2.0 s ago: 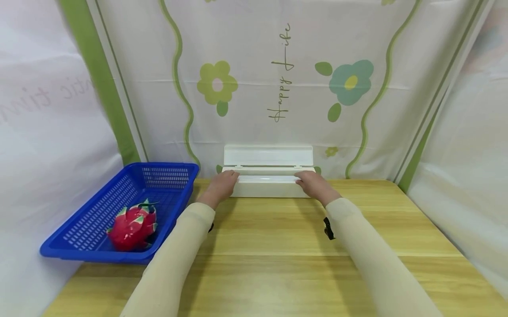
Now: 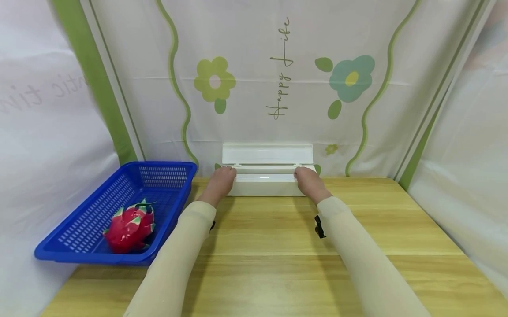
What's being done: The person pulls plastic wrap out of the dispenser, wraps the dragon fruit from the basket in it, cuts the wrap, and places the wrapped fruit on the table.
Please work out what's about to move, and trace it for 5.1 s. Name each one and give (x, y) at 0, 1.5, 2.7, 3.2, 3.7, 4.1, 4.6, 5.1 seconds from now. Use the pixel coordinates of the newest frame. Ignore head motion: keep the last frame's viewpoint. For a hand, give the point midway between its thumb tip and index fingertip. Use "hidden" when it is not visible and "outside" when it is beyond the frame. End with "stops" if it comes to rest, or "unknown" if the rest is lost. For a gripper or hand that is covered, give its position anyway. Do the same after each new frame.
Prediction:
left hand: (232, 178) (231, 178) (232, 181) (229, 181) (227, 183) (228, 183) (227, 185) (225, 188)
right hand: (296, 178) (296, 179) (299, 181) (301, 182) (303, 183) (304, 184) stops

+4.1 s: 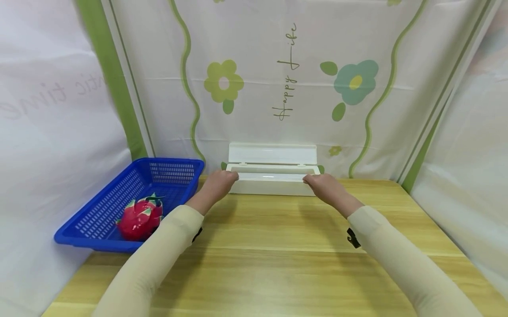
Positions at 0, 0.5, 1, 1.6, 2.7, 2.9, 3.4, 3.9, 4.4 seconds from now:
left hand: (234, 180) (233, 182) (231, 184) (231, 185) (226, 188) (226, 188) (225, 190) (222, 195) (220, 195)
right hand: (307, 183) (309, 184) (310, 184) (313, 186) (319, 190) (321, 192) (326, 193) (332, 195) (334, 199)

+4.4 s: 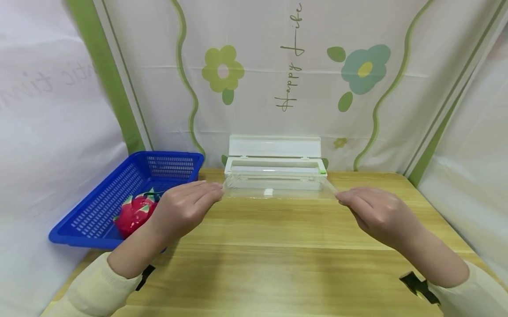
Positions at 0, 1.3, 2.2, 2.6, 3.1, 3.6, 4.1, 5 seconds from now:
clear plastic wrap: (277, 184) (277, 197) (276, 208) (276, 213) (276, 217) (275, 218) stops
left hand: (220, 195) (223, 218) (224, 241) (224, 250) (226, 256) (226, 261) (229, 264) (231, 265)
right hand: (345, 200) (339, 225) (333, 245) (330, 254) (328, 262) (325, 266) (321, 267) (319, 269)

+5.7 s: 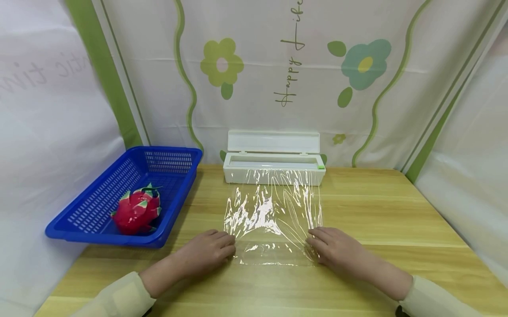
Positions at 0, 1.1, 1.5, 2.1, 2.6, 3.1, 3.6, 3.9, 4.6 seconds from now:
left hand: (231, 256) (228, 250) (224, 245) (202, 226) (169, 201) (145, 196) (140, 194) (140, 195) (141, 201)
right hand: (311, 251) (317, 236) stops

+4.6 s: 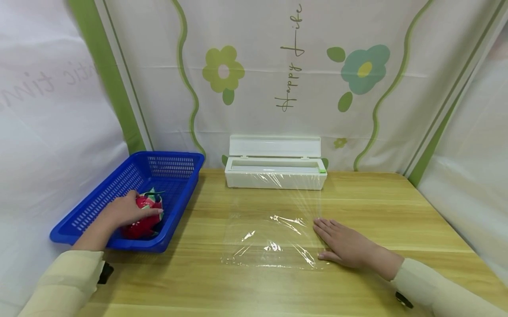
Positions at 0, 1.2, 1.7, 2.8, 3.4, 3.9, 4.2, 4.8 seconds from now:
red dragon fruit: (141, 215) (141, 213) (144, 198) (149, 186) (158, 178) (171, 177) (183, 178) (207, 182)
left hand: (144, 205) (146, 204) (152, 196) (160, 189) (169, 184) (181, 183) (193, 184) (216, 189)

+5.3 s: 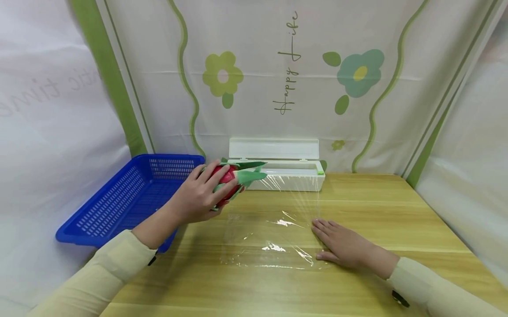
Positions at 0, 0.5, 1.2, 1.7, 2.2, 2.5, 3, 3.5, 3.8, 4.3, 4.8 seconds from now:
red dragon fruit: (220, 186) (233, 190) (253, 194) (263, 197) (271, 200) (273, 199) (272, 201) (272, 203) (273, 205) stops
left hand: (229, 194) (243, 200) (262, 204) (272, 208) (281, 210) (283, 209) (283, 209) (284, 212) (283, 217) (283, 219) (288, 224)

